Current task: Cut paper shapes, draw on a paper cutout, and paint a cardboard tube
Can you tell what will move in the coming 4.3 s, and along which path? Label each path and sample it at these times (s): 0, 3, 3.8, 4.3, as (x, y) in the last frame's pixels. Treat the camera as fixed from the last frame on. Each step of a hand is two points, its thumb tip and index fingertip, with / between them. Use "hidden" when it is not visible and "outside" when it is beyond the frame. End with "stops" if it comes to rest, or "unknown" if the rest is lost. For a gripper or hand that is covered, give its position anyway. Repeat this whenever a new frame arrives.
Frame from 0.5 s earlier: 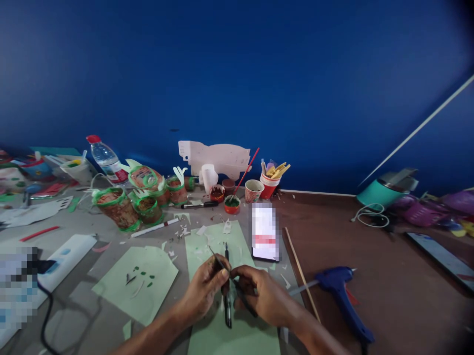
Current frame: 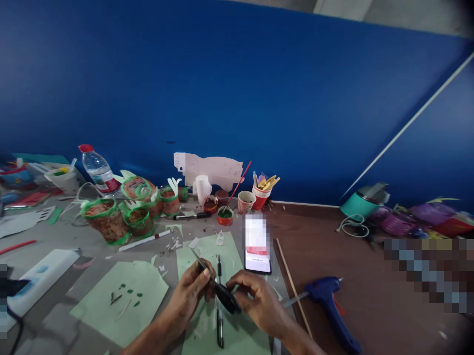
black-handled scissors: (216, 284) (218, 271) stops
left hand: (211, 269)/(212, 278) (207, 268)/(214, 265) (208, 274)/(214, 278) (214, 279)/(220, 280)
right hand: (233, 297)/(227, 291) (234, 317)/(223, 310) (224, 260)/(220, 258) (221, 246)/(218, 241)

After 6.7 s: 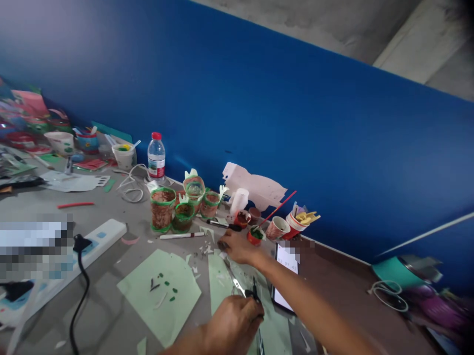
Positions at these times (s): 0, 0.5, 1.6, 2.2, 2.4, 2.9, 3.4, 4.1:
small white paper piece: hidden hidden (236, 279) (238, 271) (237, 271) (252, 285) (241, 274) (250, 280)
left hand: (257, 315)/(264, 320) (256, 314)/(263, 319) (243, 272)/(238, 266) (241, 272)/(237, 267) (242, 273)/(238, 268) (246, 286)/(249, 282) (240, 271)/(237, 267) (251, 286)/(251, 281)
right hand: (228, 248)/(220, 247) (231, 253)/(225, 251) (260, 306)/(257, 295) (258, 296)/(254, 280) (258, 287)/(255, 280) (242, 283)/(237, 285) (252, 277)/(250, 279) (260, 290)/(258, 289)

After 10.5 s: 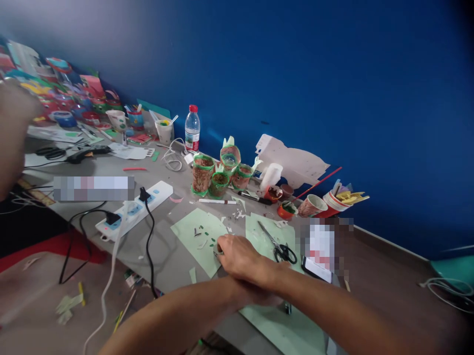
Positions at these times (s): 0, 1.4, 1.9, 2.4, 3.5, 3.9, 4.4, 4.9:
black-handled scissors: (276, 246) (276, 246) (276, 246) (276, 246) (276, 246) (276, 246) (293, 234) (289, 258)
small white paper piece: hidden hidden hidden hidden (278, 238) (279, 239) (284, 243) (290, 248)
right hand: (221, 255)/(220, 253) (213, 257)/(213, 256) (212, 265)/(209, 262) (241, 216)/(238, 218) (298, 253)/(291, 248) (286, 255)/(282, 246) (305, 249)/(303, 240) (301, 276)/(291, 261)

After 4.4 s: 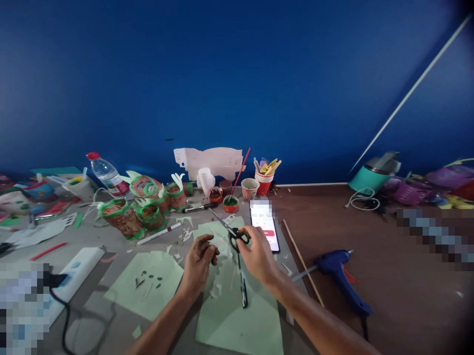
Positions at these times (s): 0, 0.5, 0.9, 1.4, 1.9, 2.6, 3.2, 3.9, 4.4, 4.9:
black-handled scissors: (230, 231) (224, 260) (242, 245) (227, 259) stops
small white paper piece: (218, 248) (216, 253) (215, 242) (212, 242) (208, 239) (210, 241) stops
left hand: (216, 244)/(212, 237) (213, 254)/(218, 247) (213, 242)/(211, 239) (212, 241)/(207, 237) (211, 242)/(208, 238) (216, 245)/(213, 249) (215, 244)/(213, 248) (215, 244)/(212, 248) (217, 244)/(214, 250) (217, 245)/(215, 252)
right hand: (240, 241)/(237, 234) (226, 276)/(222, 263) (235, 257)/(230, 243) (228, 277)/(223, 265) (228, 279)/(223, 270) stops

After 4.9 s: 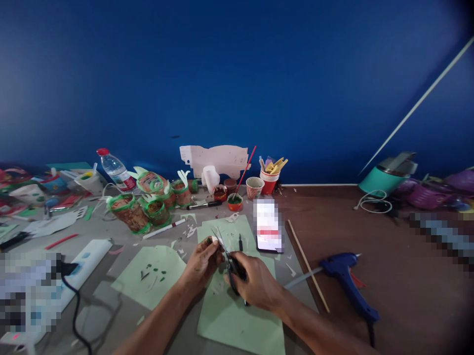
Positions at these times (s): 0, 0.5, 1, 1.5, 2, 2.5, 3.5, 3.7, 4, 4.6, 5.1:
black-handled scissors: (228, 257) (228, 257) (228, 257) (228, 257) (228, 257) (227, 259) (232, 261) (231, 261) (230, 261) (232, 263) (239, 254)
left hand: (221, 242)/(218, 248) (220, 241)/(218, 247) (220, 242)/(218, 247) (221, 241)/(219, 247) (220, 241)/(218, 247) (219, 239)/(217, 248) (217, 238)/(218, 248) (219, 241)/(219, 249) (222, 244)/(221, 255) (221, 246)/(220, 258) (222, 245)/(218, 249)
right hand: (228, 275)/(227, 267) (229, 274)/(228, 267) (230, 273)/(228, 269) (229, 273)/(229, 271) (229, 274)/(230, 273) (229, 275)/(231, 277) (230, 275)/(238, 278) (229, 274)/(234, 277) (229, 275)/(229, 274) (228, 276)/(231, 277) (232, 263)/(235, 265)

